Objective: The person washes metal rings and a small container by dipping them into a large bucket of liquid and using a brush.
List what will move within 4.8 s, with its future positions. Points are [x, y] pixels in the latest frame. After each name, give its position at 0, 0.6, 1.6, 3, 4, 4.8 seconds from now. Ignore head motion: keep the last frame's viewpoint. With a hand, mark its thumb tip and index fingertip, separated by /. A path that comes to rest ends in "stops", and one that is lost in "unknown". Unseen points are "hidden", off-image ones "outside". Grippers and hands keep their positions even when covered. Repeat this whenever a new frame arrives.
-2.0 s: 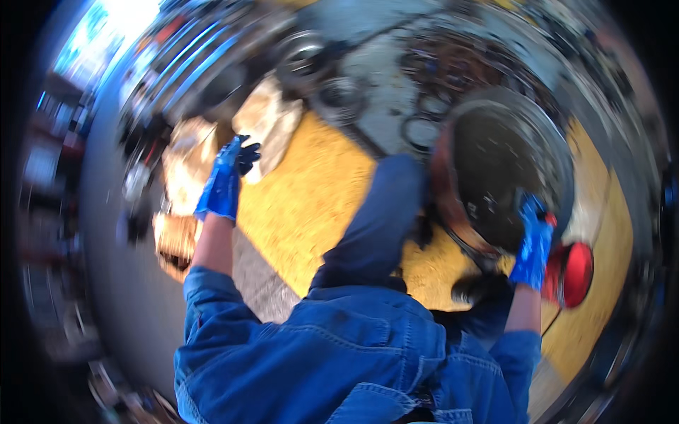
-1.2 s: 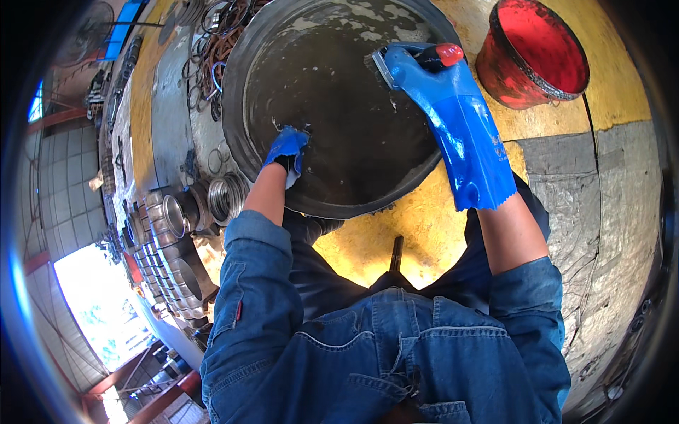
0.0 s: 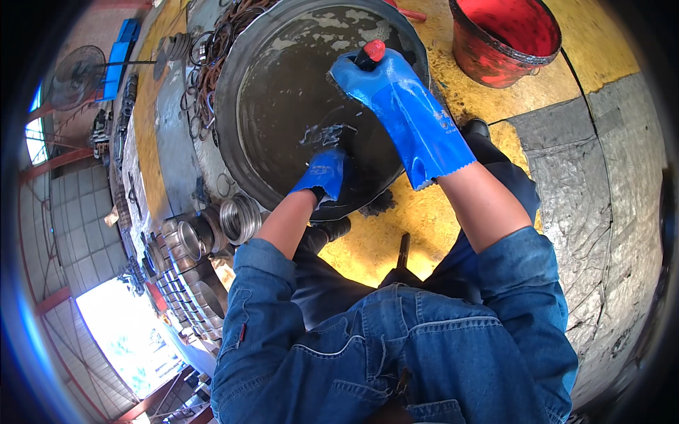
paintbrush with red-tipped black handle: [361, 61] [364, 67] [357, 79] [354, 104] [352, 105] [340, 119]
left hand: [350, 172]/[353, 157] [364, 176]/[370, 165] [290, 151]/[295, 146] [301, 145]/[308, 141] [287, 144]/[297, 141] [286, 133]/[299, 130]
right hand: [345, 68]/[355, 77] [348, 74]/[354, 83] [332, 80]/[333, 84] [333, 107]/[340, 114] [334, 114]/[337, 108] [318, 128]/[328, 130]

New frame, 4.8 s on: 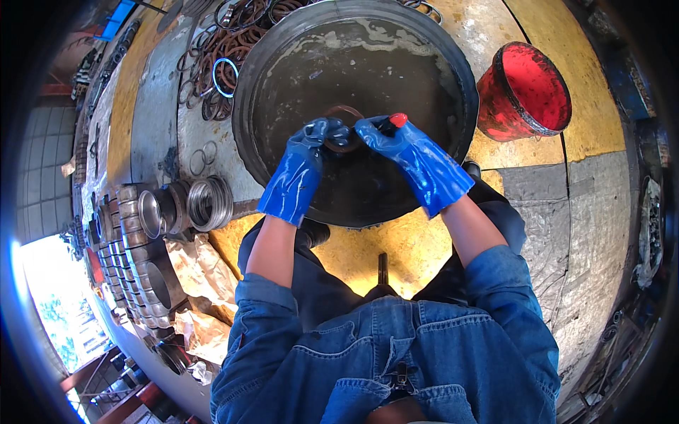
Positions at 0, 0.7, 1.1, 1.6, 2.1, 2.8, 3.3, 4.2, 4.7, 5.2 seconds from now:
paintbrush with red-tipped black handle: [382, 127] [393, 125] [353, 138] [352, 134] [351, 133] [376, 128] [370, 139] [383, 121] [381, 128] [371, 121]
small rusty metal ring: [343, 127] [328, 131] [330, 133] [329, 133] [323, 133] [343, 121] [347, 147] [327, 126] [326, 125] [339, 126]
left hand: [326, 122]/[337, 123] [319, 132]/[326, 129] [335, 136]/[338, 134] [330, 136]/[332, 133] [328, 130]/[330, 133] [330, 124]/[338, 118] [347, 154]/[348, 144] [324, 126]/[323, 122] [322, 127]/[322, 120] [343, 132]/[343, 122]
right hand: [361, 129]/[364, 134] [385, 128]/[385, 121] [347, 138]/[341, 126] [347, 134]/[344, 120] [345, 132]/[341, 119] [356, 136]/[363, 140] [372, 145]/[372, 135] [369, 121]/[369, 133] [368, 126]/[366, 136] [359, 123]/[359, 120]

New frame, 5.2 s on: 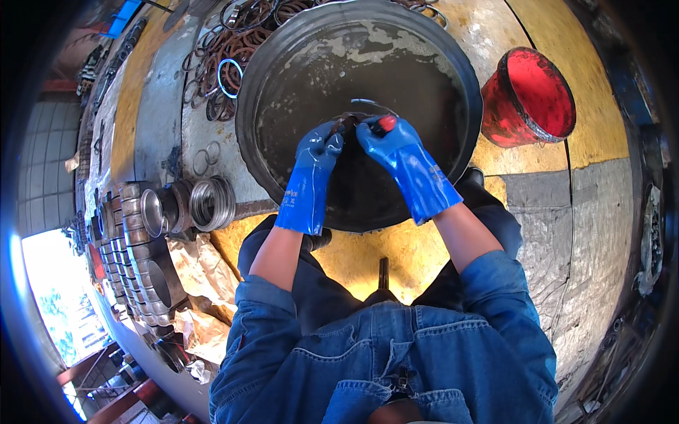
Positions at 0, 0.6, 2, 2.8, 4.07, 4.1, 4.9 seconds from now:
paintbrush with red-tipped black handle: [373, 126] [376, 129] [390, 130] [390, 131] [408, 154] [406, 161] [414, 114]
small rusty metal ring: [342, 130] [333, 126] [340, 126] [354, 130] [299, 400] [297, 401] hidden
left hand: [346, 137]/[346, 127] [330, 132]/[330, 127] [339, 148]/[340, 131] [345, 134]/[351, 131] [285, 399]/[286, 394] [281, 403]/[283, 398] [179, 310]/[187, 295]
right hand: [361, 128]/[362, 125] [365, 129]/[368, 126] [375, 123]/[377, 134] [370, 132]/[371, 137] [384, 151]/[393, 145] [381, 157]/[389, 151] [401, 109]/[398, 102]

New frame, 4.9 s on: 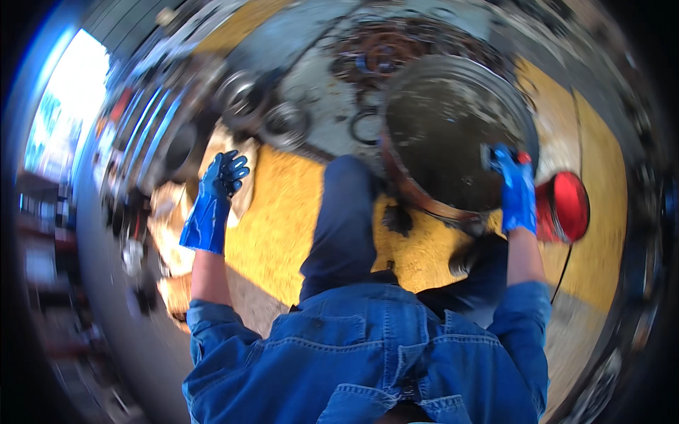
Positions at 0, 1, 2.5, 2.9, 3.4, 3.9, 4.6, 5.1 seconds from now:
paintbrush with red-tipped black handle: [505, 158] hidden hidden [556, 168] [559, 177] [550, 174] [542, 169] [550, 171]
left hand: [220, 154]/[235, 152] [426, 189]/[428, 186] [471, 194]/[468, 192] [477, 211]/[473, 210] [468, 180]/[472, 178] [458, 128]/[460, 125] [393, 122]/[387, 125] [443, 189]/[439, 194]

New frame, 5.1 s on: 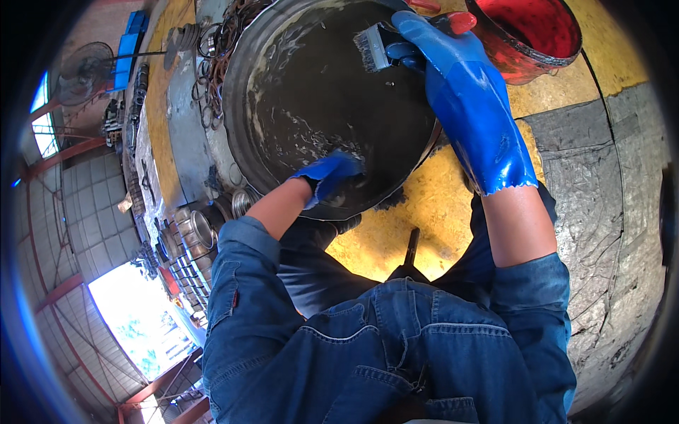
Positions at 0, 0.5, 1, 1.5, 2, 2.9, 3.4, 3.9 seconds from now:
paintbrush with red-tipped black handle: [410, 38] [424, 31] [402, 37] [387, 56] [378, 71] [325, 117] [374, 107] [352, 100]
left hand: [359, 172]/[365, 173] [369, 126]/[376, 116] [350, 125]/[351, 116] [367, 140]/[374, 140] [246, 116]/[288, 94] [267, 119]/[297, 105] [279, 136]/[303, 128] [275, 125]/[308, 109]
right hand: [401, 20]/[396, 26] [407, 14]/[400, 23] [389, 20]/[376, 31] [378, 41]/[376, 50] [364, 58]/[366, 63] [316, 119]/[315, 119] [378, 118]/[381, 109] [338, 109]/[343, 109]

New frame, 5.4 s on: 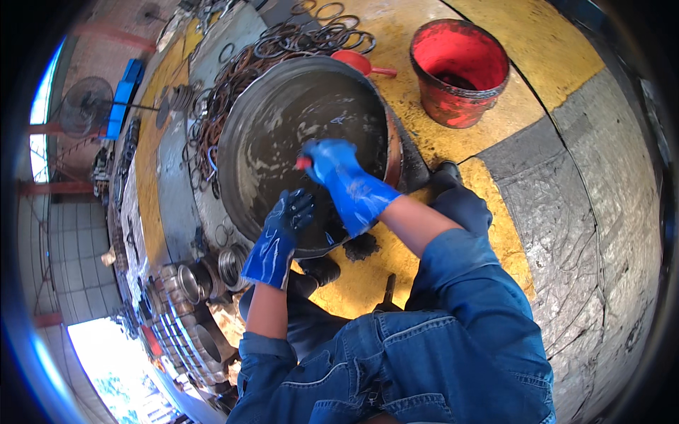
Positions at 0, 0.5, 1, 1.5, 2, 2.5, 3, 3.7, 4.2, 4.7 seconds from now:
paintbrush with red-tipped black handle: [309, 159] [290, 194] [270, 188] [250, 204] [252, 230] [261, 227] [261, 222] [259, 207] [256, 215] [262, 208]
red plastic scoop with handle: [353, 65] [353, 65] [353, 65] [353, 65] [353, 65] [336, 58] [297, 19] [295, 158] [297, 122] [297, 122]
stained red bucket: [458, 72] [458, 72] [458, 72] [458, 72] [458, 72] [458, 72] [458, 72] [458, 72] [458, 69] [428, 80]
left hand: [283, 191]/[301, 191] [272, 182]/[286, 176] [277, 184]/[288, 174] [252, 213]/[250, 208] [256, 235]/[251, 221] [260, 229]/[252, 222] [263, 231]/[257, 214] [260, 216]/[254, 208] [259, 225]/[252, 215] [261, 219]/[255, 212]
right hand: [298, 159]/[300, 152] [299, 221]/[288, 209] [293, 215]/[283, 197] [400, 85]/[404, 85] [380, 87]/[376, 81] [368, 94]/[360, 89] [320, 12]/[312, 11] [291, 163]/[291, 160] [430, 86]/[434, 84] [422, 118]/[419, 110]

